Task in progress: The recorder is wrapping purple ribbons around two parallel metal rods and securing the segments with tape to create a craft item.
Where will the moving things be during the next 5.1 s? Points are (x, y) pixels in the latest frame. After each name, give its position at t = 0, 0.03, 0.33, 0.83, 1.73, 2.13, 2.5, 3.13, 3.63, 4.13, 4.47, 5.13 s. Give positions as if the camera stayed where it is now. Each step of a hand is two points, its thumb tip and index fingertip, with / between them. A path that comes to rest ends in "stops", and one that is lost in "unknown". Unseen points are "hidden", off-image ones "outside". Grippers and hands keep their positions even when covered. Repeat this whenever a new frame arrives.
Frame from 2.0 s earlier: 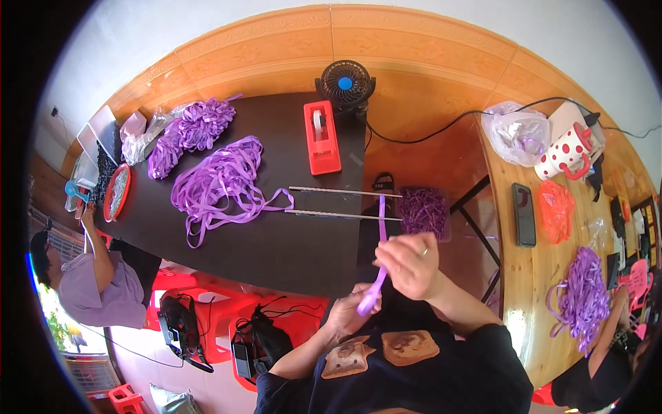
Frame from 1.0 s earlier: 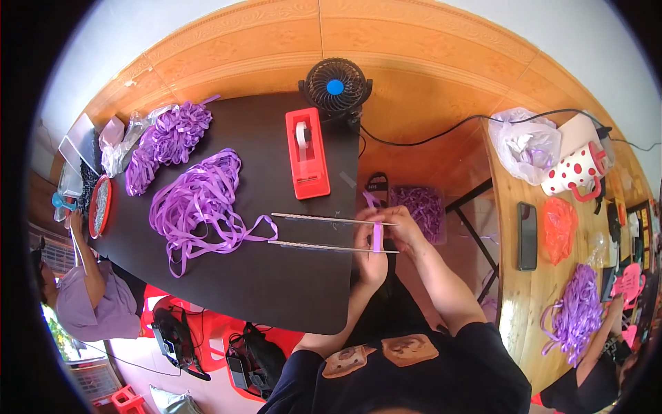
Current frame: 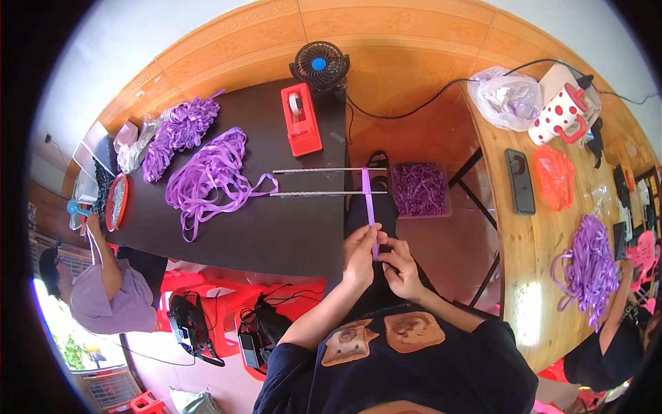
purple ribbon: (370, 210) (370, 209) (368, 206) (370, 204) (372, 170) (371, 191) (366, 186) (362, 182) (365, 185) (367, 187) (371, 197) hidden
left hand: (372, 230)/(379, 227) (373, 231)/(380, 228) (370, 248)/(374, 245) (369, 257)/(374, 256) (378, 209)/(376, 199) (369, 185)/(364, 173) (368, 192)/(369, 184) (364, 195)/(368, 188) (345, 188)/(366, 193) (343, 188)/(376, 192) (346, 187)/(380, 192) (354, 191)/(375, 183)
right hand: (389, 266)/(379, 257) (388, 269)/(378, 259) (385, 271)/(373, 262) (375, 240)/(369, 233) (363, 148)/(370, 154) (368, 180)/(364, 184) (384, 203)/(379, 189) (368, 208)/(361, 210) (365, 206)/(359, 212) (373, 146)/(370, 142) (302, 127)/(313, 135) (308, 143)/(310, 146)

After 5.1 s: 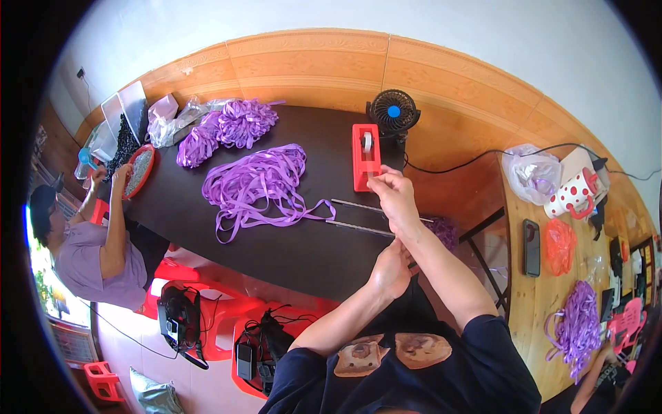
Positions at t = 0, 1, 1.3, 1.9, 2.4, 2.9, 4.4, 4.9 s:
piece of clear tape: (370, 176) (414, 225) (409, 229) stops
right hand: (369, 183)/(368, 186) (420, 236)/(422, 237) (413, 236)/(417, 236) (408, 236)/(414, 237) (409, 238)/(418, 233) (419, 240)/(415, 237) (443, 208)/(417, 202) (420, 224)/(429, 227)

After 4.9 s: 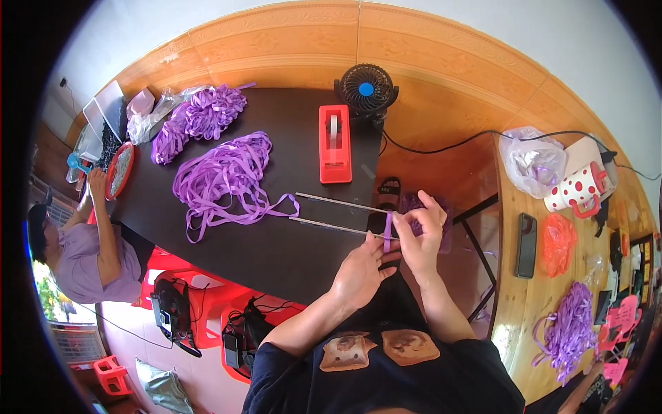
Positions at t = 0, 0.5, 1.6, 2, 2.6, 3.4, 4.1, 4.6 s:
purple ribbon: (388, 231) (388, 232) (386, 231) (399, 239) hidden hidden hidden hidden
purple ribbon: hidden hidden hidden hidden (293, 203) (335, 263) (410, 275) (420, 281)
left hand: (367, 234)/(391, 240) (368, 234)/(391, 240) (362, 234)/(393, 237) (393, 258)/(409, 252) (282, 203)/(287, 193) (269, 220)/(264, 207) (402, 261)/(410, 248) (427, 274)/(432, 270)
right hand: (396, 219)/(408, 222) (392, 224)/(396, 226) (401, 223)/(394, 202) (401, 220)/(390, 204) (435, 218)/(436, 213) (393, 285)/(381, 282) (428, 265)/(428, 256) (439, 251)/(442, 234)

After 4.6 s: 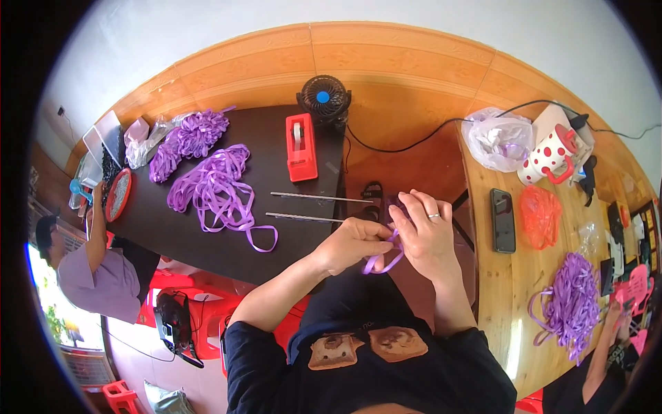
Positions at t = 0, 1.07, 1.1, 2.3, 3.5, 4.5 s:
purple ribbon: (385, 257) (368, 215) (368, 216) (376, 276) (371, 286) (368, 215)
left hand: (390, 249)/(396, 247) (352, 187)/(358, 163) (353, 186)/(358, 163) (378, 269)/(387, 265) (374, 274)/(378, 271) (364, 232)/(366, 224)
right hand: (399, 226)/(398, 209) (381, 268)/(375, 266) (382, 270)/(376, 267) (389, 272)/(384, 259) (382, 271)/(382, 260) (374, 198)/(367, 192)

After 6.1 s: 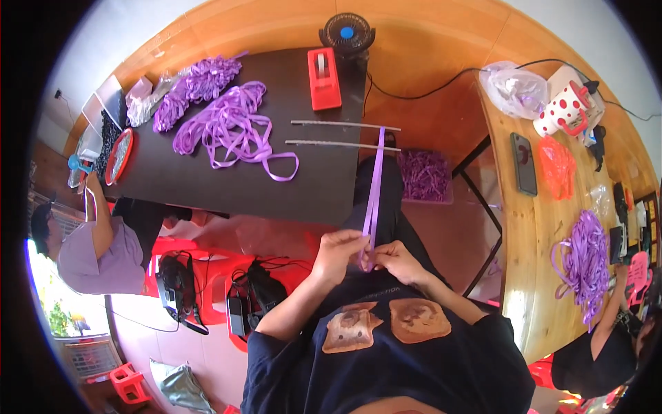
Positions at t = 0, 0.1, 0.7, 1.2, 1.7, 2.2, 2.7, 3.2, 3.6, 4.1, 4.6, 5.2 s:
purple ribbon: (374, 197) (373, 197) (375, 201) (375, 192) (376, 186) (375, 185) (374, 187) (375, 182) (389, 122) (377, 133) (379, 156) (376, 171)
left hand: (364, 239)/(368, 242) (364, 240)/(368, 244) (374, 220)/(374, 217) (373, 224)/(374, 226) (373, 228)/(373, 228) (374, 229)/(374, 229) (370, 227)/(372, 227) (364, 225)/(370, 225) (381, 198)/(386, 192) (378, 155)/(367, 142) (379, 148)/(381, 142) (378, 197)/(386, 200)
right hand: (369, 257)/(363, 264) (369, 264)/(363, 271) (362, 277)/(358, 279) (412, 151)/(415, 138) (382, 130)/(377, 121) (385, 125)/(384, 118) (379, 190)/(373, 178) (372, 205)/(372, 192) (392, 99)/(383, 94) (373, 114)/(372, 120) (377, 157)/(374, 161) (402, 186)/(396, 187)

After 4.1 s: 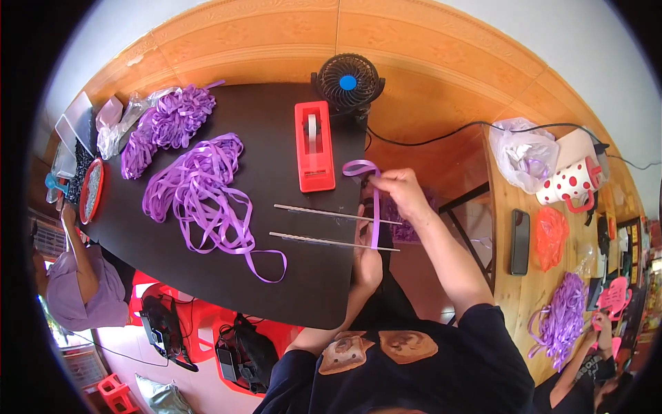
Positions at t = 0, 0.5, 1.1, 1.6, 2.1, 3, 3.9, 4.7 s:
purple ribbon: (374, 202) (373, 226) (370, 246) (369, 253) (370, 251) (376, 212) (368, 228) (365, 227)
left hand: (373, 229)/(361, 210) (375, 223)/(378, 214) (370, 274)/(378, 276) (364, 301)/(370, 307) (363, 304)/(369, 313) (375, 235)/(371, 220) (366, 246)/(370, 236) (362, 241)/(370, 237)
right hand: (371, 180)/(369, 186) (370, 223)/(367, 228) (395, 262)/(389, 261) (378, 279)/(377, 277) (372, 302)/(368, 292) (377, 194)/(377, 198) (378, 258)/(376, 241) (369, 253)/(363, 253)

